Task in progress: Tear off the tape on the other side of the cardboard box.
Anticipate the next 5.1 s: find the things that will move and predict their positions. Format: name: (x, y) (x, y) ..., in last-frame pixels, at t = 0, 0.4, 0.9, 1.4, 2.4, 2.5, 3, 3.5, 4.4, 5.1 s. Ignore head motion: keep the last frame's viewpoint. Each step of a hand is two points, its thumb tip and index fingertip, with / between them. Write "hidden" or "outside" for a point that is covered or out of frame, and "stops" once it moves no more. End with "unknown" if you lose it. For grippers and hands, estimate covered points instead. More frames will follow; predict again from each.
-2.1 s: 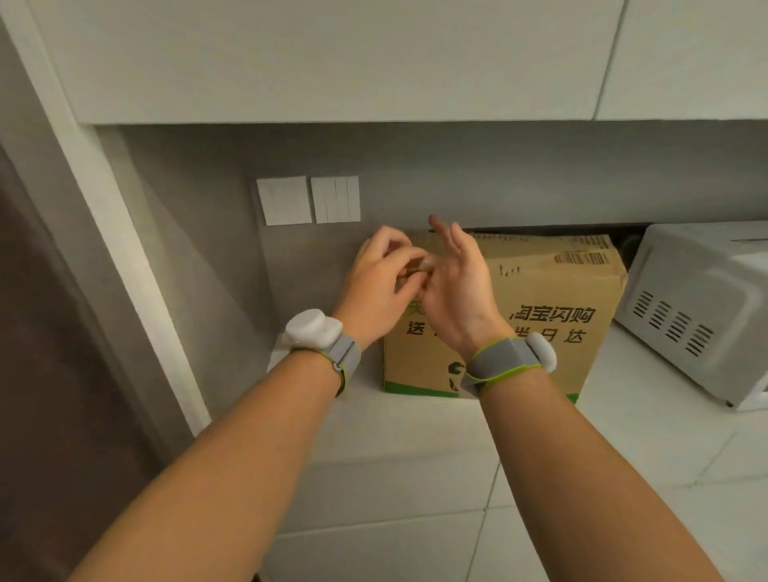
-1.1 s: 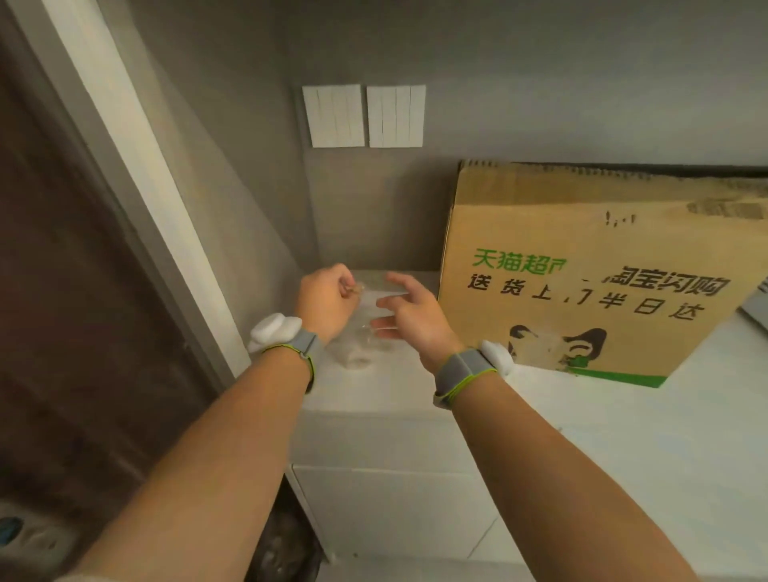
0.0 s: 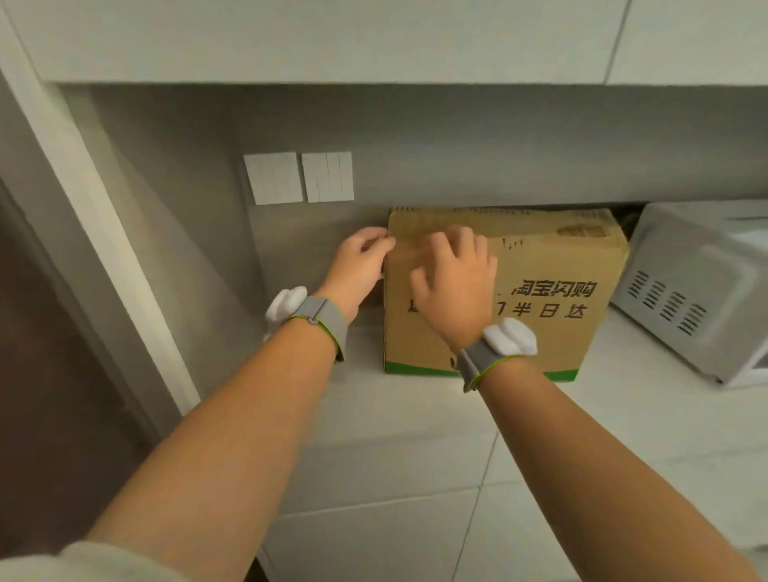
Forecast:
brown printed cardboard box: (499, 294) (517, 305) (520, 303) (520, 310) (513, 310) (512, 309) (508, 309) (503, 316) (512, 309) (515, 311)
long narrow strip of clear tape: (504, 211) (504, 211) (556, 202) (549, 211) (538, 214) (535, 213) (557, 205) (589, 208) (625, 210) (683, 225)
left hand: (392, 236)/(394, 230) (423, 248)/(431, 236) (418, 258)/(433, 237) (407, 259)/(421, 243) (407, 259)/(419, 241) (406, 259)/(418, 242) (412, 228)/(419, 207) (481, 233)/(466, 218) (523, 237)/(502, 224) (524, 237)/(503, 229)
right hand: (423, 270)/(430, 252) (435, 239)/(435, 221) (428, 221)/(433, 209) (413, 215)/(421, 222) (429, 211)/(428, 216) (431, 207)/(428, 212) (514, 197)/(506, 195) (540, 195)/(532, 219) (633, 223)/(627, 211) (707, 227)/(700, 220)

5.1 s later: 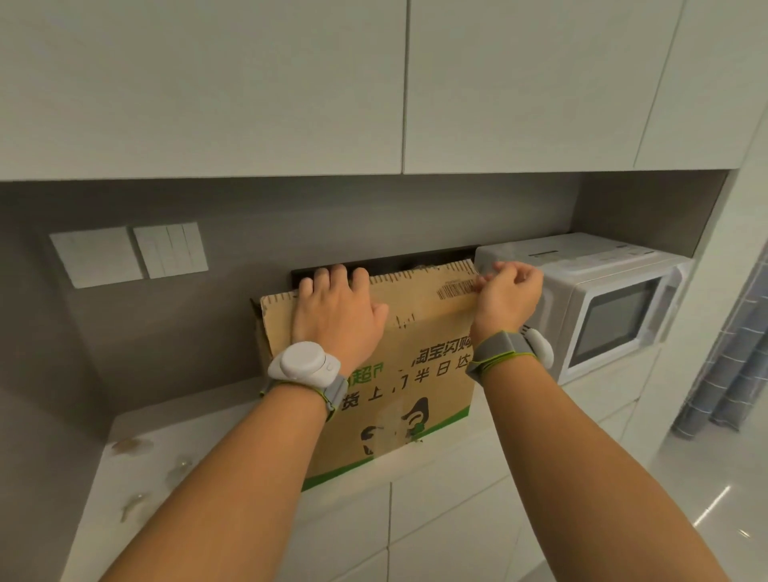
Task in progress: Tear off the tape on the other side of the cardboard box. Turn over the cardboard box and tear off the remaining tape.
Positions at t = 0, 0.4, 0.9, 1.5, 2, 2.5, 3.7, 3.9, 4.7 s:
long narrow strip of clear tape: (491, 271) (477, 267) (379, 276) (338, 283) (301, 289) (191, 310) hidden hidden hidden
wide strip of clear tape: (390, 432) (390, 432) (390, 432) (390, 432) (390, 432) hidden hidden hidden (372, 417)
left hand: (372, 298)/(356, 290) (370, 301)/(355, 295) (363, 292)/(357, 278) (326, 313)/(322, 304) (304, 306)/(303, 281) (200, 320)/(213, 305) (253, 305)/(267, 312) (285, 313)/(283, 307) (268, 315)/(271, 325)
right hand: (507, 270)/(502, 266) (470, 268)/(459, 281) (402, 263)/(387, 249) (376, 263)/(369, 246) (291, 286)/(307, 285) (277, 303)/(294, 312) (258, 325)/(269, 340) (389, 280)/(395, 275) (447, 287)/(443, 305)

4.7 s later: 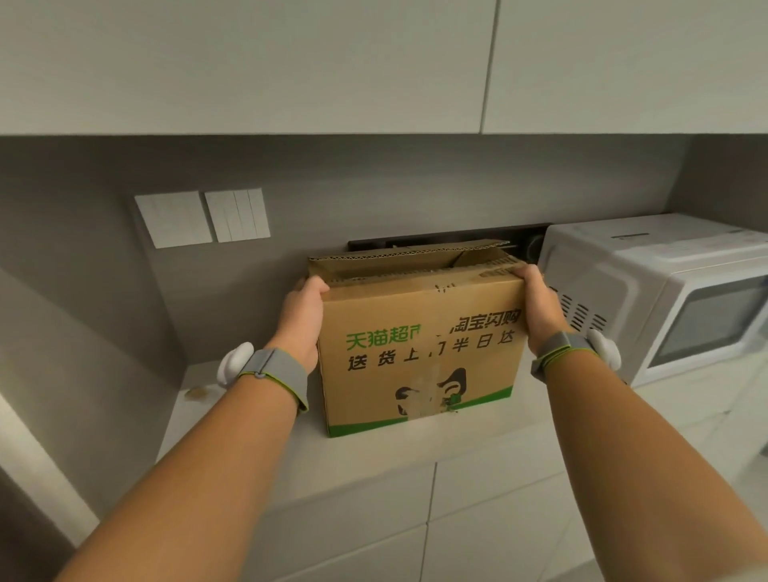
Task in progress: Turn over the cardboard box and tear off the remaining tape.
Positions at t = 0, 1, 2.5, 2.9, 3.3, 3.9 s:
brown printed cardboard box: (422, 338) (419, 337) (422, 339) (419, 364) stops
wide strip of clear tape: (422, 396) (423, 404) (446, 285) (443, 330) (437, 319) (437, 319)
left hand: (324, 284)/(327, 294) (306, 286)/(328, 312) (292, 313)/(337, 336) (294, 250)/(326, 260) (395, 277)/(361, 277) (373, 276)/(355, 265)
right hand: (515, 267)/(506, 286) (539, 314)/(510, 330) (533, 381)/(532, 328) (512, 353)/(522, 330) (476, 353)/(500, 340) (425, 395)/(421, 382)

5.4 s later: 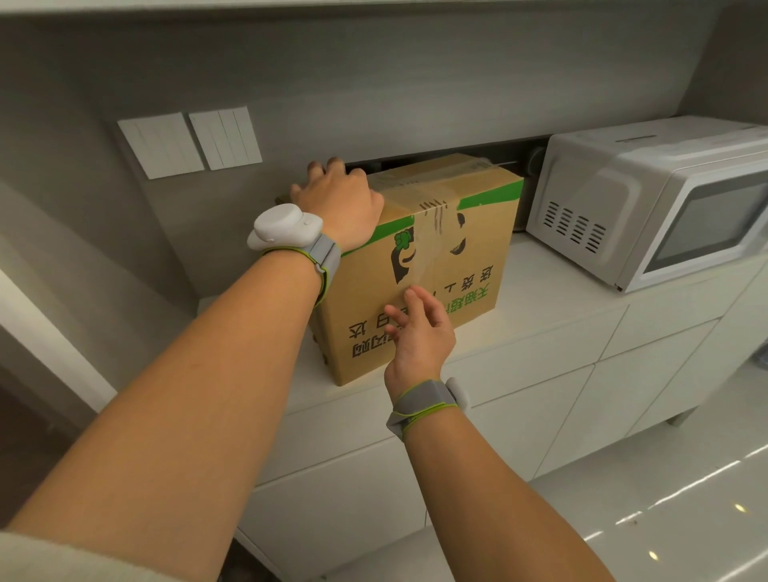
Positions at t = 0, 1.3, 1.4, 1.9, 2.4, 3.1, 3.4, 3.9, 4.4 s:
right hand: (408, 296)/(410, 289) (422, 284)/(416, 286) (423, 284)/(416, 287) (415, 293)/(418, 289) (412, 290)/(416, 286) (418, 284)/(413, 283) (421, 282)/(418, 280) (427, 261)/(425, 272) (430, 259)/(428, 257)

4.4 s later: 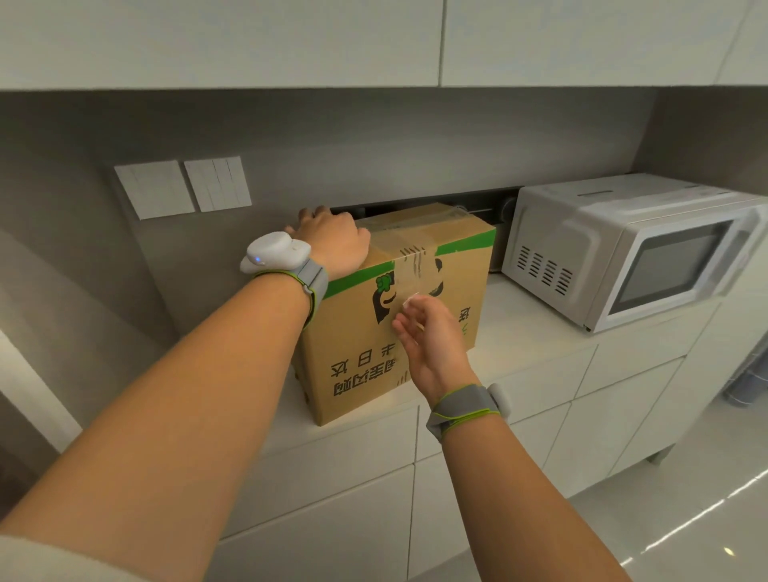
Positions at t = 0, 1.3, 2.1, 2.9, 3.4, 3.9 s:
wide strip of clear tape: (415, 278) (427, 192) (390, 216) (393, 213) (415, 206) (382, 209)
left hand: (354, 231)/(341, 241) (368, 218)/(361, 221) (364, 208)/(360, 213) (368, 203)/(362, 208) (358, 221)/(360, 217) (366, 214)/(365, 197)
right hand: (409, 303)/(407, 301) (427, 189)/(433, 175) (382, 218)/(393, 162) (402, 196)/(399, 205) (428, 195)/(417, 182) (404, 183)/(396, 163)

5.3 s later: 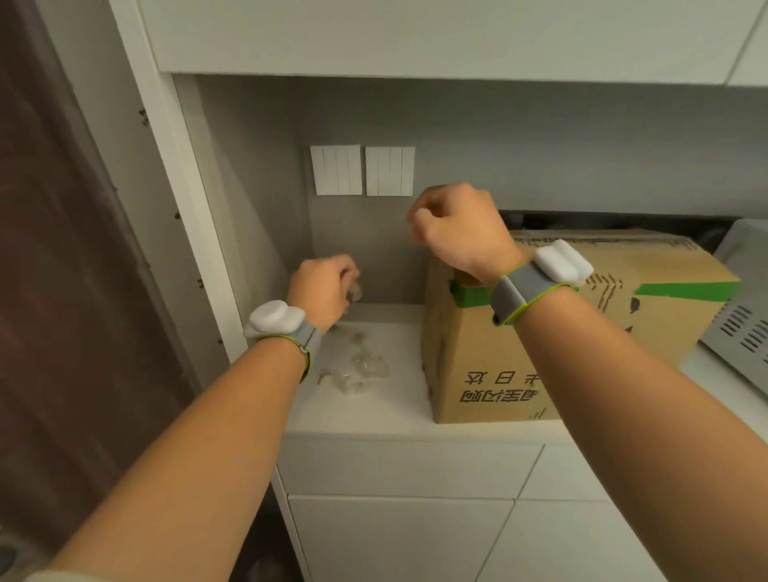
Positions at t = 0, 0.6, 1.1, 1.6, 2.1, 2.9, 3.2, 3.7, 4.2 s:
brown printed cardboard box: (562, 326) (562, 326) (564, 323) (575, 325) (578, 324) (580, 329) (581, 328) (568, 334) (570, 334)
wide strip of clear tape: (353, 290) (335, 321) hidden hidden hidden hidden hidden hidden hidden
long narrow strip of clear tape: (570, 235) (570, 235) (574, 238) (601, 221) (625, 214) (573, 196) (605, 195) (666, 222) (651, 229)
left hand: (351, 271)/(355, 279) (330, 299)/(340, 299) (377, 266)/(377, 278) (483, 263)/(487, 240) (482, 262)/(482, 232) (486, 226)/(496, 202) (532, 216)/(530, 213) (525, 234)/(523, 234) (531, 228)/(523, 229)
right hand: (425, 214)/(410, 225) (457, 223)/(443, 225) (492, 219)/(475, 237) (484, 226)/(475, 222) (480, 216)/(474, 215) (560, 187)/(562, 182) (584, 191)/(592, 184) (641, 225)/(650, 200) (626, 231)/(621, 239)

